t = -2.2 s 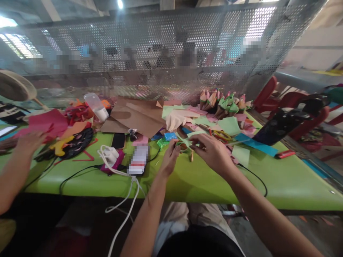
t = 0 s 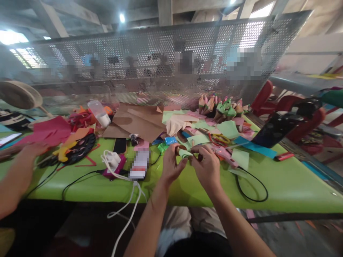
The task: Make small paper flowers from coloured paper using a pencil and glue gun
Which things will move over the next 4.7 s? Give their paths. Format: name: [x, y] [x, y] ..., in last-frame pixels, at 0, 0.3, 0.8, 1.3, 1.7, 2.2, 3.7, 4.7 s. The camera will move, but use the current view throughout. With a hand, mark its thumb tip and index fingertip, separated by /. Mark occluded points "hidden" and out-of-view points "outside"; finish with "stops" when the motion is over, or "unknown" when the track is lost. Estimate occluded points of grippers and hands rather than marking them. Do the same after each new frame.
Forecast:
light green paper flower: [184, 153] [186, 154] [187, 155] [188, 156] [189, 156] [189, 157] [183, 149] [185, 150]
left hand: [187, 157]/[182, 149] [189, 160]/[183, 149] [189, 160]/[185, 150] [191, 161]/[185, 150] [192, 162]/[186, 152] [194, 164]/[187, 152] [184, 153]/[183, 150] [183, 148]/[183, 154]
right hand: [192, 156]/[189, 154] [194, 155]/[188, 154] [193, 151]/[188, 152] [191, 149]/[187, 153] [191, 149]/[187, 153] [189, 149]/[190, 153] [191, 143]/[185, 143] [188, 152]/[187, 153]

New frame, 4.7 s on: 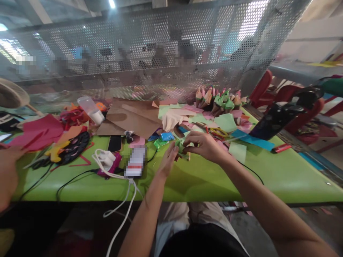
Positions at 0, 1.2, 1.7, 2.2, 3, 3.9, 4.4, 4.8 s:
light green paper flower: [181, 146] [179, 146] [179, 146] [179, 146] [178, 146] [182, 154] [183, 154] [182, 152]
right hand: [183, 149]/[183, 149] [187, 151]/[183, 154] [188, 149]/[186, 152] [190, 149]/[186, 152] [192, 150]/[193, 155] [192, 151]/[189, 155] [192, 148]/[188, 152] [189, 147]/[189, 152]

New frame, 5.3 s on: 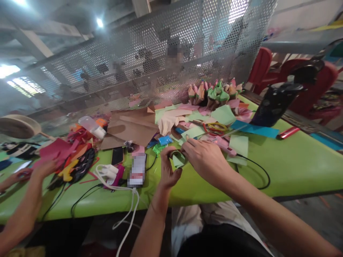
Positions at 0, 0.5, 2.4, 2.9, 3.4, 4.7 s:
light green paper flower: [178, 158] [178, 158] [175, 154] [173, 149] [173, 147] [175, 146]
left hand: [180, 171]/[175, 151] [179, 171]/[173, 150] [175, 163]/[173, 148] unknown
right hand: [185, 150]/[186, 155] [183, 150]/[183, 152] [179, 144]/[179, 149] [181, 148]/[175, 149] [181, 151]/[178, 153] [181, 148]/[182, 150]

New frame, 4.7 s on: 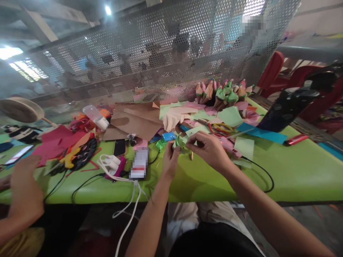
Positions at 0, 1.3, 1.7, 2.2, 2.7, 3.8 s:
light green paper flower: [180, 142] [181, 141] [180, 142] [181, 141] [184, 141] [187, 142]
left hand: [178, 146]/[177, 148] [179, 145]/[180, 148] [178, 146]/[179, 149] [180, 147]/[180, 147] [181, 148]/[180, 146] [184, 148]/[184, 153]
right hand: [186, 145]/[186, 147] [187, 151]/[184, 150] [187, 149]/[185, 151] [185, 150]/[185, 149] [185, 150]/[188, 153] [187, 150]/[186, 155]

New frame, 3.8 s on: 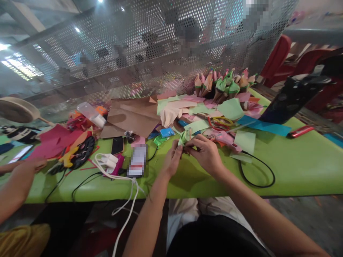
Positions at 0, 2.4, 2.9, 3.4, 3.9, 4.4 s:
light green paper flower: [184, 138] [176, 143] [177, 142] [180, 140] stops
left hand: [181, 144]/[183, 150] [177, 143]/[179, 142] [177, 144]/[179, 142] unknown

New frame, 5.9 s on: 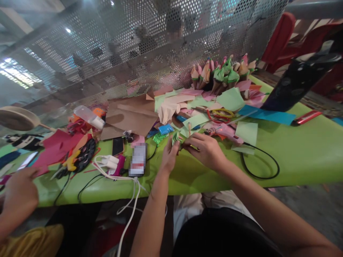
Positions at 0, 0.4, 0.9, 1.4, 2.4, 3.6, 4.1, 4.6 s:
pink hot glue gun: [224, 131] [224, 131] [224, 131] [224, 131] [224, 131] hidden [212, 126] [200, 143]
right hand: [186, 145]/[182, 148] [186, 144]/[184, 147] [187, 142]/[184, 145] [187, 144]/[184, 144] [191, 136]/[194, 137] unknown

